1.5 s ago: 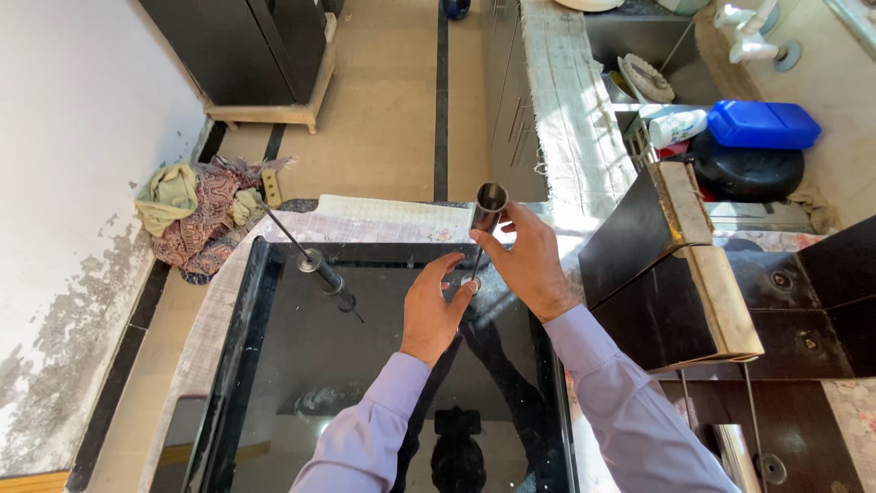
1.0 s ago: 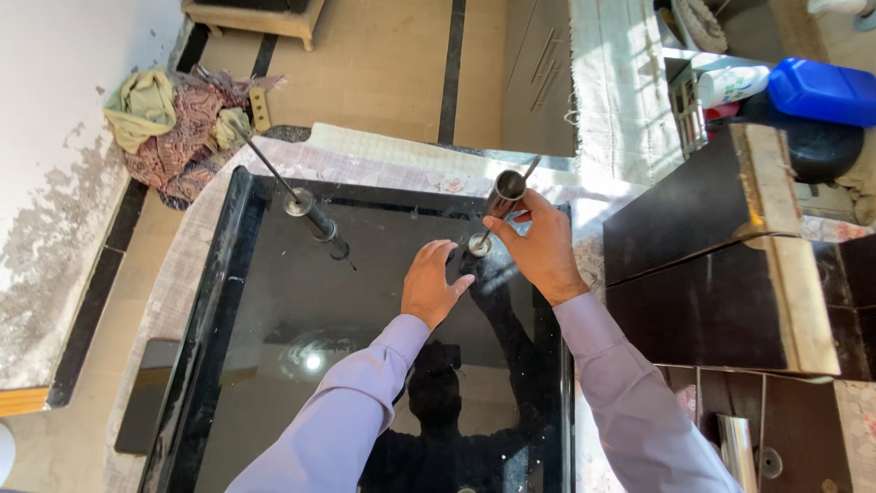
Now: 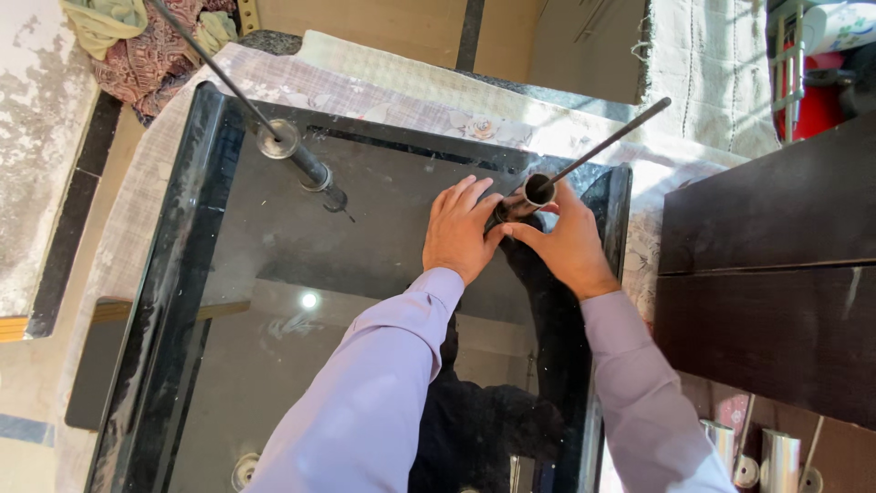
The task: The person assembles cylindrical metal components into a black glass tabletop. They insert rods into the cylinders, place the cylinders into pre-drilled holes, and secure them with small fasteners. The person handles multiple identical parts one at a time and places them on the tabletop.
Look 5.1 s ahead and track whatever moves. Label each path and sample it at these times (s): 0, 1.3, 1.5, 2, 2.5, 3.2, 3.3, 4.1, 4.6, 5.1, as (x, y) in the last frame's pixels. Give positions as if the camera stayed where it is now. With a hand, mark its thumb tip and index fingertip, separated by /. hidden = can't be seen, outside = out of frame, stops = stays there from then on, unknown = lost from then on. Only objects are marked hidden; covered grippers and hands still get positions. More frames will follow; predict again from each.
right hand: (508, 223)/(528, 183) (500, 208)/(524, 185) (500, 230)/(536, 156) (499, 175)/(510, 186) (489, 194)/(509, 181) (507, 162)/(514, 178) (501, 160)/(514, 175) (506, 159)/(517, 172) (493, 177)/(510, 184) (488, 184)/(514, 168)

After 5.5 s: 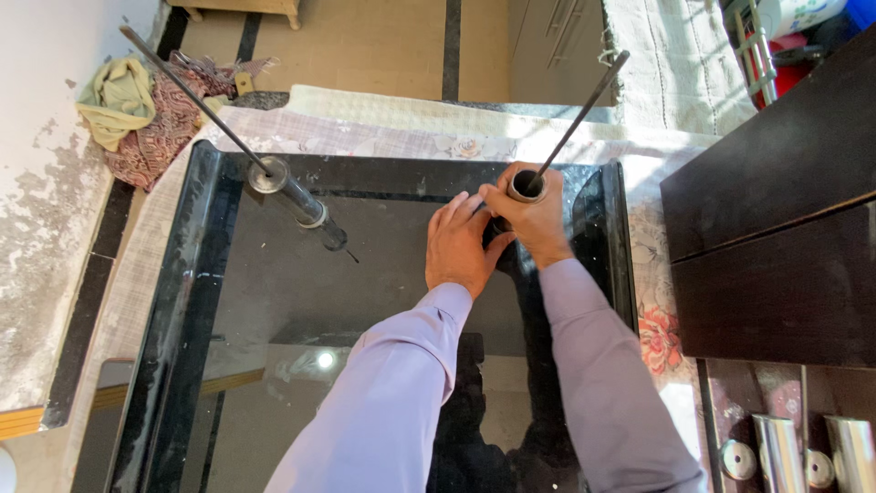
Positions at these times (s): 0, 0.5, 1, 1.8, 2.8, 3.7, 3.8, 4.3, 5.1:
hollow steel cylinder: (520, 192) (521, 195) (519, 198) (518, 195) (504, 204) stops
round metal end cap: outside outside outside outside outside outside outside outside (740, 457)
left hand: (506, 236)/(491, 212) (499, 238)/(493, 210) (503, 235)/(491, 215) (491, 236)/(491, 213) (571, 477)/(564, 370) outside outside outside (608, 491)/(593, 397)
right hand: (483, 189)/(499, 197) (492, 178)/(503, 189) (487, 203)/(507, 164) (496, 172)/(503, 187) outside (870, 485)/outside (864, 472)/outside outside outside/(813, 432)

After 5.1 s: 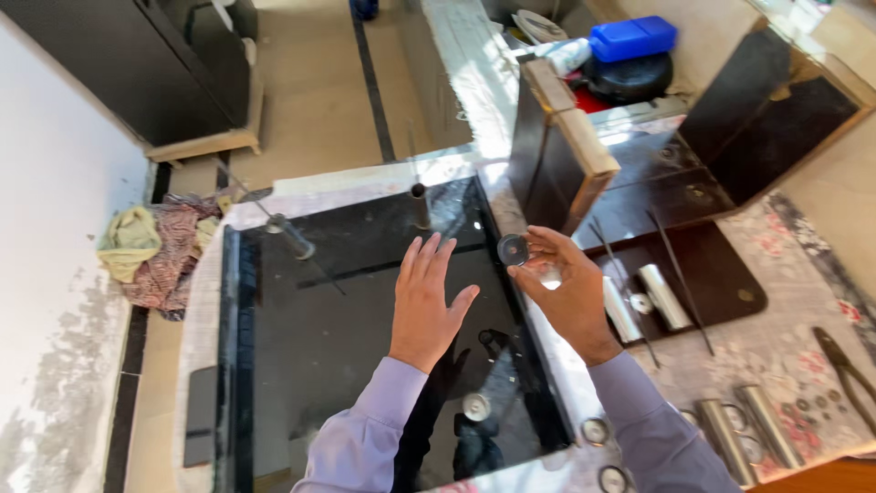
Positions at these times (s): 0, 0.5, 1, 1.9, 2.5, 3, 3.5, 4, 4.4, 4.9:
round metal end cap: (513, 249) (424, 143) (429, 124) (427, 163) (427, 188) stops
left hand: (474, 289)/(451, 241) (421, 190)/(393, 144) (436, 170)/(413, 125) (435, 214)/(410, 174) (442, 214)/(434, 192) (446, 214)/(437, 198) (440, 214)/(435, 195) (445, 213)/(438, 194) (438, 223)/(435, 201) (443, 214)/(437, 194)
right hand: (514, 272)/(531, 228) (430, 171)/(441, 123) (434, 147)/(443, 105) (431, 181)/(441, 143) (433, 205)/(434, 178) (438, 210)/(429, 187) (419, 204)/(433, 187) (433, 205)/(429, 183) (420, 209)/(434, 190) (420, 203)/(428, 181)

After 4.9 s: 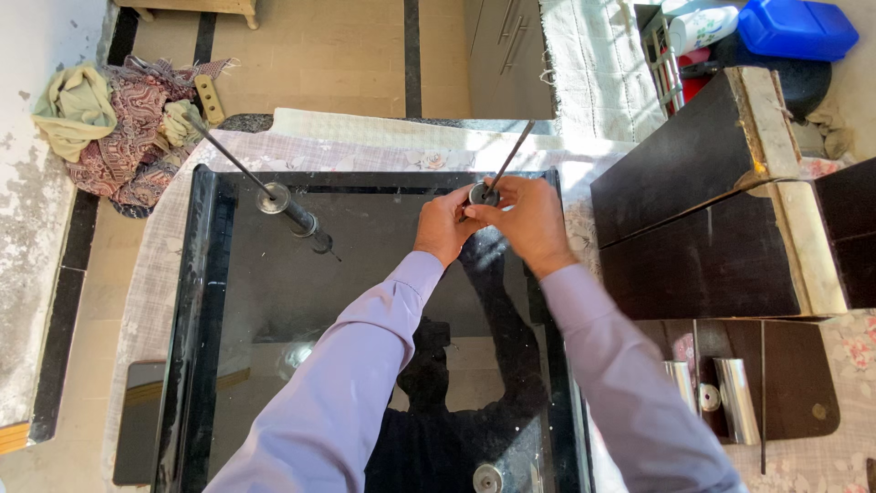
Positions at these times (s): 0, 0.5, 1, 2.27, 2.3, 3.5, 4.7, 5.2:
hollow steel cylinder: (475, 207) (460, 196) stops
round metal end cap: (483, 196) (467, 183) stops
thin threaded metal rod: (762, 397) (762, 397) (762, 397) (729, 356) (728, 356) (761, 490) (378, 414) (364, 417)
left hand: (489, 221)/(486, 190) (470, 248)/(437, 191) (442, 375)/(390, 296) (783, 476)/(756, 414) (782, 475)/(754, 414) outside outside/(215, 492) (270, 470)/(230, 456)
right hand: (469, 212)/(484, 180) (467, 238)/(517, 174) (554, 411)/(621, 337) (737, 389)/(739, 369) (734, 388)/(736, 370) outside (320, 444)/(319, 437) (312, 438)/(309, 432)

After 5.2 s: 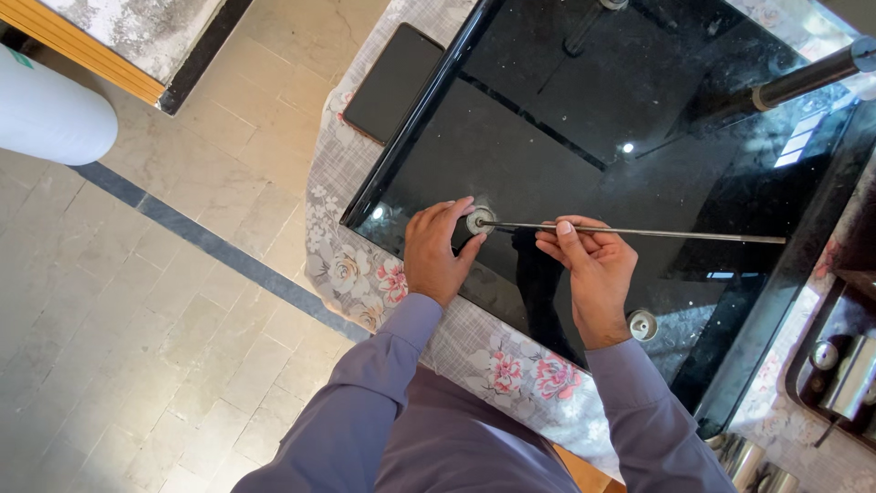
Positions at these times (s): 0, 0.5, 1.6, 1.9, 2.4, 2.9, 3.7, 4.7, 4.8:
thin threaded metal rod: (634, 231) (634, 225) (519, 199) (522, 207) (534, 219) (542, 212) (539, 207) (543, 210) (533, 211)
left hand: (483, 237)/(468, 199) (484, 235)/(468, 199) (545, 208)/(531, 181) (549, 195)/(536, 170) (558, 206)/(555, 180) (555, 201)/(552, 180) (546, 200)/(548, 178) (545, 205)/(543, 189) (542, 211)/(544, 198)
right hand: (566, 224)/(559, 219) (547, 219)/(546, 212) (493, 227)/(495, 223) (538, 208)/(544, 164) (573, 188)/(565, 161) (559, 203)/(580, 160) (547, 178)/(564, 163) (556, 180)/(571, 160) (553, 195)/(562, 169)

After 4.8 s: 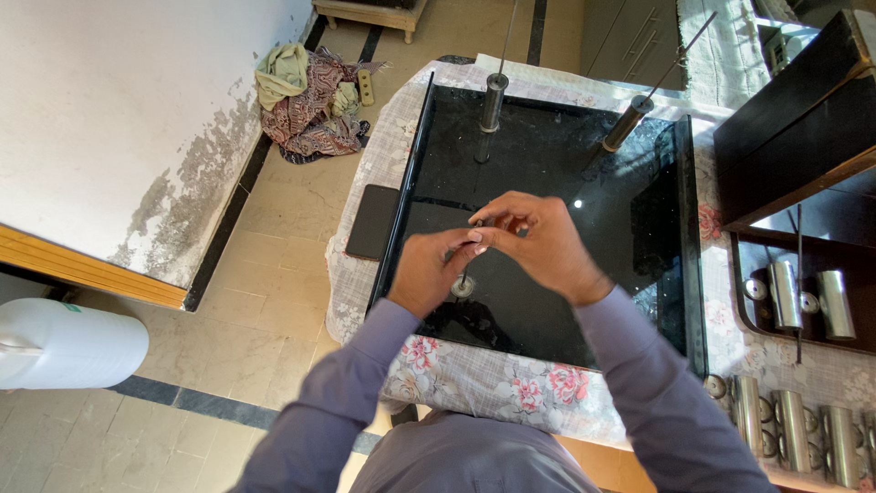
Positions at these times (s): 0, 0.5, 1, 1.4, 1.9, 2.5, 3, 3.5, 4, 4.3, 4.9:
left hand: (479, 248)/(478, 241) (479, 256)/(487, 244) (476, 245)/(471, 234) (470, 267)/(465, 258) (471, 267)/(457, 254) (466, 263)/(462, 256) (467, 264)/(457, 250) (471, 266)/(460, 254) (477, 245)/(466, 234) (478, 242)/(473, 233) (481, 234)/(475, 225)
right hand: (475, 236)/(474, 222) (481, 236)/(470, 225) (471, 234)/(474, 221) (470, 248)/(466, 235) (465, 262)/(468, 236) (457, 256)/(466, 247) (464, 277)/(464, 261) (461, 281)/(466, 265) (470, 237)/(467, 222) (467, 235)/(473, 224) (470, 224)/(479, 214)

